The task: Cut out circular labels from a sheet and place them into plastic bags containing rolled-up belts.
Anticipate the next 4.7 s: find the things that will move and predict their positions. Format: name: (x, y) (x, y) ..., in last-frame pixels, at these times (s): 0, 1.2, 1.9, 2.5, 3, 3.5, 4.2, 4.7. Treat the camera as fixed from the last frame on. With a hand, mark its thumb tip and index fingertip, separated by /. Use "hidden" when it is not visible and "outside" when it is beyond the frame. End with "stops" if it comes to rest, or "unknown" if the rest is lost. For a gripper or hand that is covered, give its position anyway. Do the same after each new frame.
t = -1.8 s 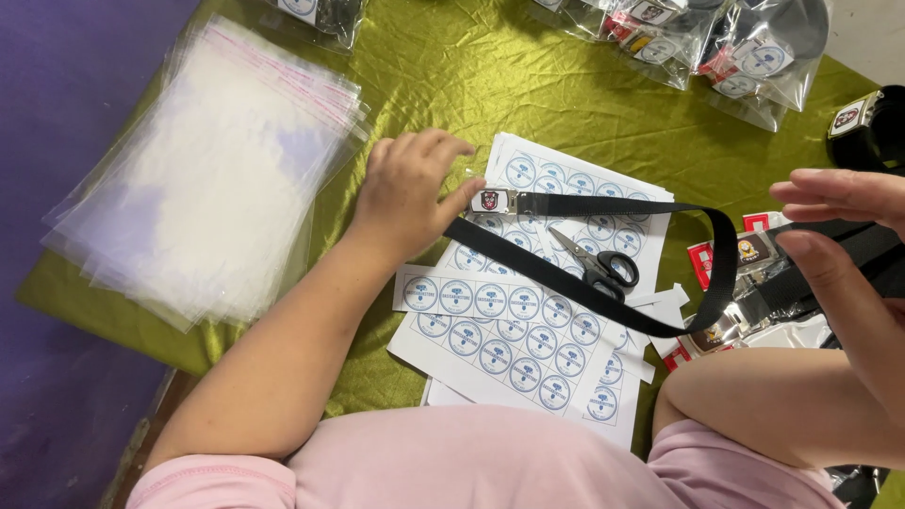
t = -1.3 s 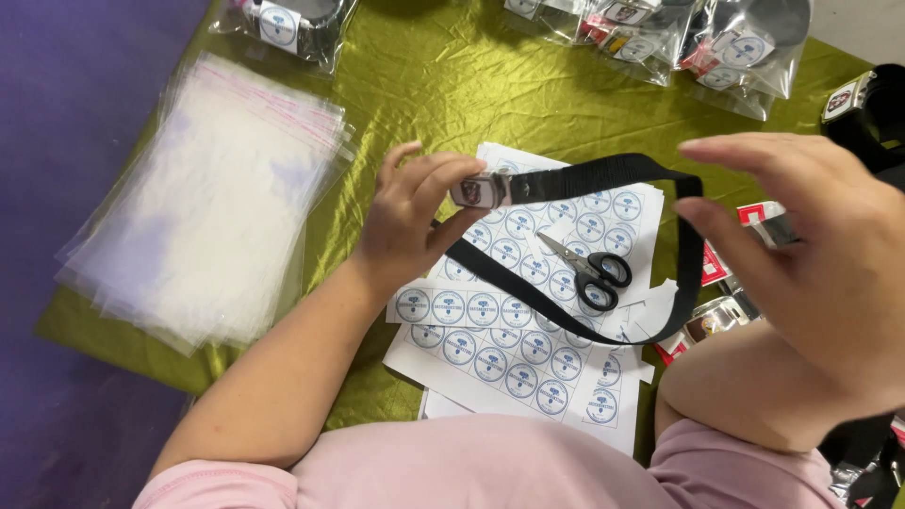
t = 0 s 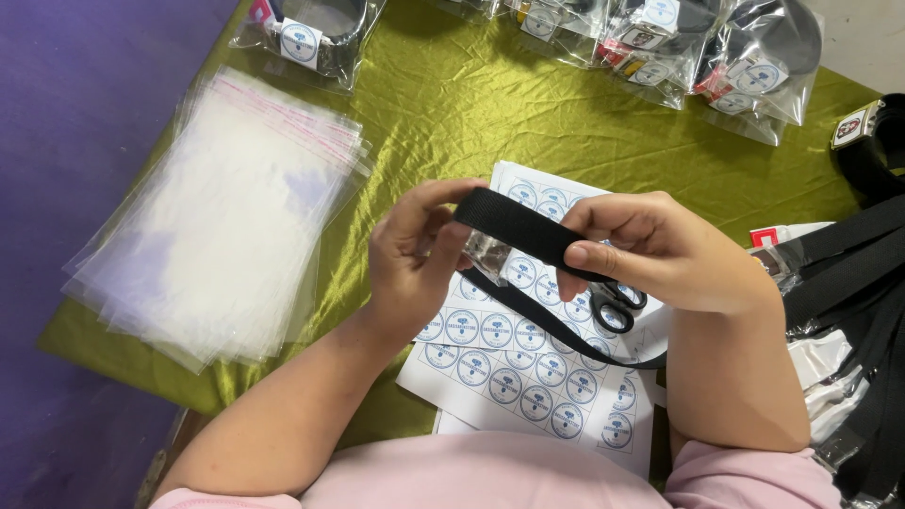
black belt with metal buckle: (537, 238) (538, 197) (549, 215) (529, 236) (540, 213) (534, 237) (507, 237) (505, 209)
left hand: (464, 225)/(474, 192) (376, 157)/(400, 163) (445, 198)/(465, 145) (439, 194)/(431, 221) (408, 174)/(406, 202) (494, 224)/(503, 196) (420, 197)/(414, 239) (393, 175)/(396, 195)
right hand: (570, 254)/(562, 272) (613, 228)/(597, 243) (601, 233)/(596, 249) (608, 239)/(612, 255) (680, 214)/(668, 214) (623, 229)/(624, 237) (604, 241)/(610, 257) (617, 223)/(622, 237)

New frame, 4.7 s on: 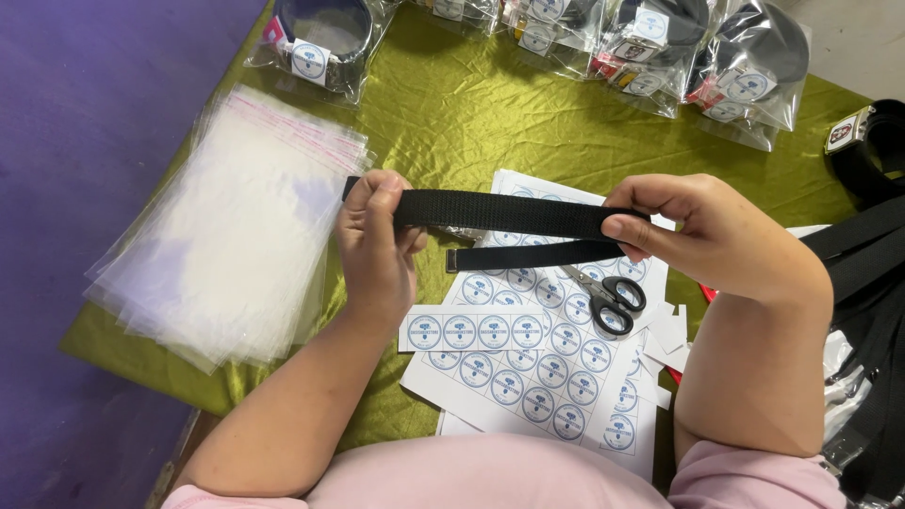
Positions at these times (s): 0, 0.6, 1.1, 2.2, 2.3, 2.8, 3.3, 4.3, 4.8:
black belt with metal buckle: (502, 216) (479, 254) (478, 217) (483, 197) (485, 198) (477, 196) (489, 249) (475, 211) (519, 290)
left hand: (395, 185)/(398, 204) (516, 250)/(509, 252) (407, 189)/(412, 212) (392, 173)/(407, 181) (398, 172)/(404, 191) (515, 250)/(519, 197) (481, 224)/(481, 247) (408, 181)/(442, 154) (541, 293)/(546, 232)
right hand: (610, 228)/(616, 242) (538, 263)/(548, 270) (608, 230)/(610, 239) (635, 207)/(634, 218) (633, 204)/(634, 220) (563, 251)/(572, 248) (544, 257)/(557, 253) (637, 204)/(612, 187) (690, 148)/(684, 146)

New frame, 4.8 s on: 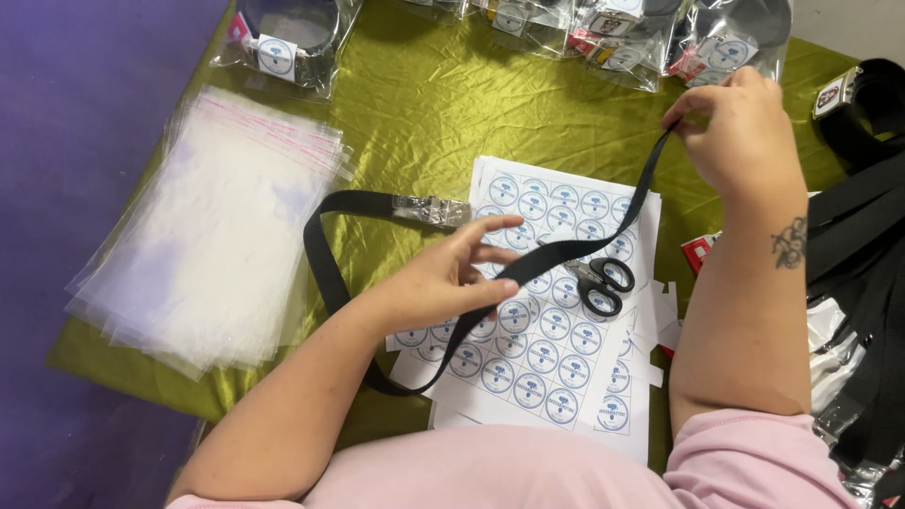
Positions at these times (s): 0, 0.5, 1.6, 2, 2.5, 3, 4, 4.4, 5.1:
black belt with metal buckle: (502, 283) (510, 271) (438, 218) (450, 231) (462, 200) (476, 238) (472, 239) (455, 206) (495, 202)
left hand: (517, 288)/(523, 223) (475, 286)/(518, 255) (483, 250)/(479, 239) (481, 274)/(478, 244) (409, 213)/(426, 213) (440, 252)/(458, 259) (459, 249)/(458, 233) (477, 253)/(480, 234) (487, 257)/(466, 221)
right hand: (670, 127)/(664, 124) (644, 135)/(636, 102) (541, 208)/(542, 201) (569, 178)/(560, 180) (636, 110)/(618, 119) (590, 136)/(589, 134) (572, 158)/(569, 153) (536, 194)/(532, 204) (582, 155)/(559, 145)

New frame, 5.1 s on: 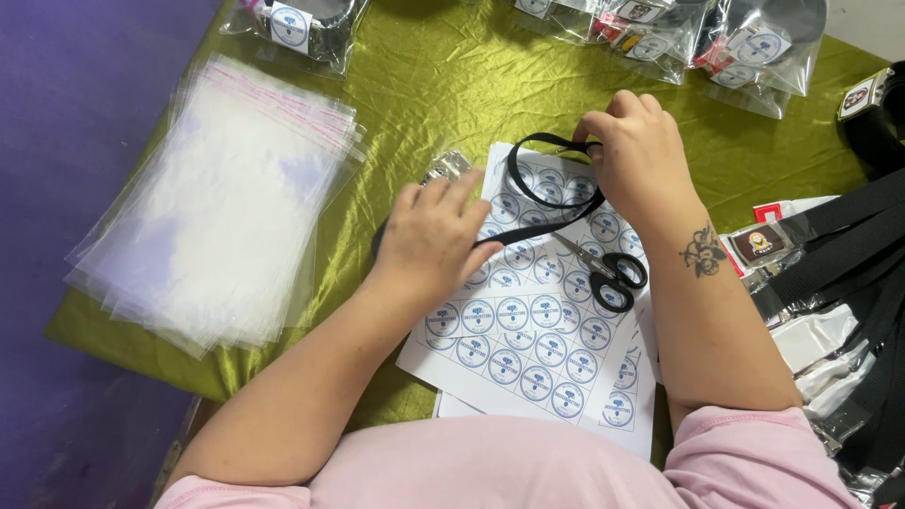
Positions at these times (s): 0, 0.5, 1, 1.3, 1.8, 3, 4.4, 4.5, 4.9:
black belt with metal buckle: (512, 195) (520, 212) (500, 187) (498, 181) (506, 157) (499, 201) (505, 191) (511, 187) (525, 174)
left hand: (502, 251)/(482, 214) (444, 210)/(442, 156) (445, 192)/(451, 163) (449, 185)/(430, 132) (467, 205)/(469, 159) (439, 190)/(451, 166) (469, 201)/(475, 165) (424, 169)/(422, 145) (327, 159)/(303, 142)
right hand: (604, 151)/(581, 139) (527, 157)/(540, 146) (526, 219)/(512, 213) (485, 245)/(484, 214) (504, 226)/(507, 193) (547, 191)/(524, 156) (501, 242)/(517, 196) (520, 234)/(527, 187) (543, 217)/(545, 171)

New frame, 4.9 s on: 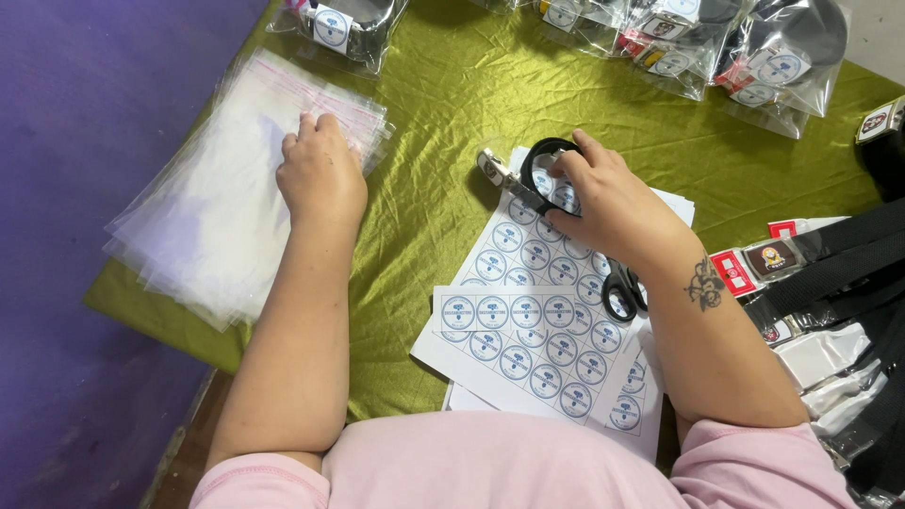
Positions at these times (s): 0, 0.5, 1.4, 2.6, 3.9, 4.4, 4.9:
black belt with metal buckle: (542, 178) (552, 170) (588, 167) (608, 160) (591, 237) (608, 215) (597, 238)
clear plastic bag: (262, 184) (417, 80) (428, 155) (457, 147) (532, 121) (511, 103) (528, 110)
left hand: (352, 154)/(330, 136) (453, 144)/(449, 146) (529, 243)/(522, 210) (489, 208)/(516, 188) (512, 188)/(567, 151) (535, 203)/(570, 161) (529, 200)/(579, 168)
right hand: (557, 220)/(561, 176) (575, 204)/(578, 185) (591, 194)/(607, 178) (610, 209)/(594, 180) (620, 245)/(599, 214) (641, 232)/(632, 178) (631, 246)/(608, 189)

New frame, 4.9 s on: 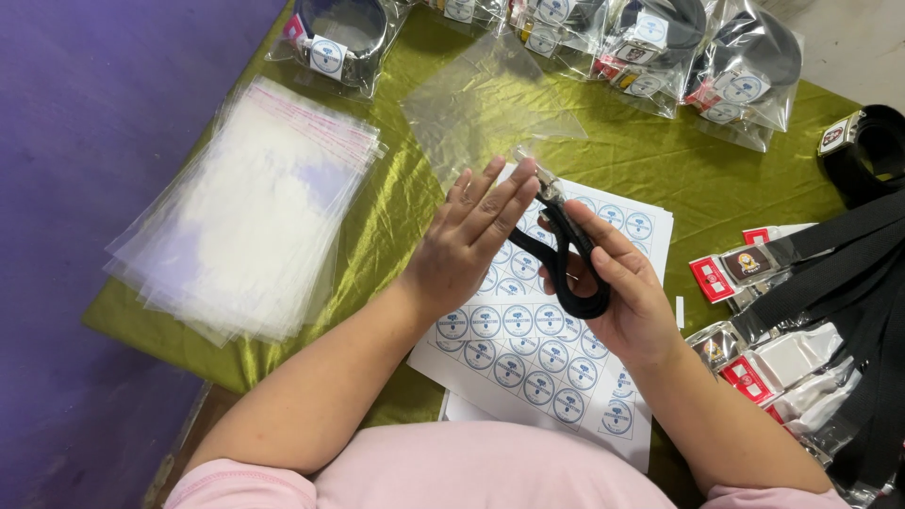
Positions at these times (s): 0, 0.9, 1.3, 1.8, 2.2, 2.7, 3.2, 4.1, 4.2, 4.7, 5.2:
black belt with metal buckle: (563, 252) (525, 236) (505, 231) (533, 228) (524, 220) (513, 231) (517, 208) (516, 213) (518, 215) (525, 210) (546, 205)
clear plastic bag: (492, 134) (480, 154) (484, 166) (495, 169) (494, 164) (503, 180) (500, 174) (519, 196) (520, 202) (541, 220) (542, 207)
left hand: (498, 217)/(540, 186) (441, 177)/(469, 143) (499, 211)/(503, 197) (450, 184)/(520, 188) (500, 208)/(513, 180) (501, 204)/(531, 218) (505, 204)/(527, 213) (553, 234)/(536, 245) (548, 255)/(542, 231) (486, 197)/(523, 199) (519, 232)/(521, 182)
right hand: (594, 258)/(572, 205) (537, 284)/(531, 237) (511, 297)/(492, 260) (549, 266)/(555, 224) (531, 267)/(522, 242) (516, 266)/(523, 229) (547, 253)/(544, 244) (530, 272)/(543, 240) (541, 262)/(548, 247) (554, 249)/(550, 237) (553, 247)/(561, 246)

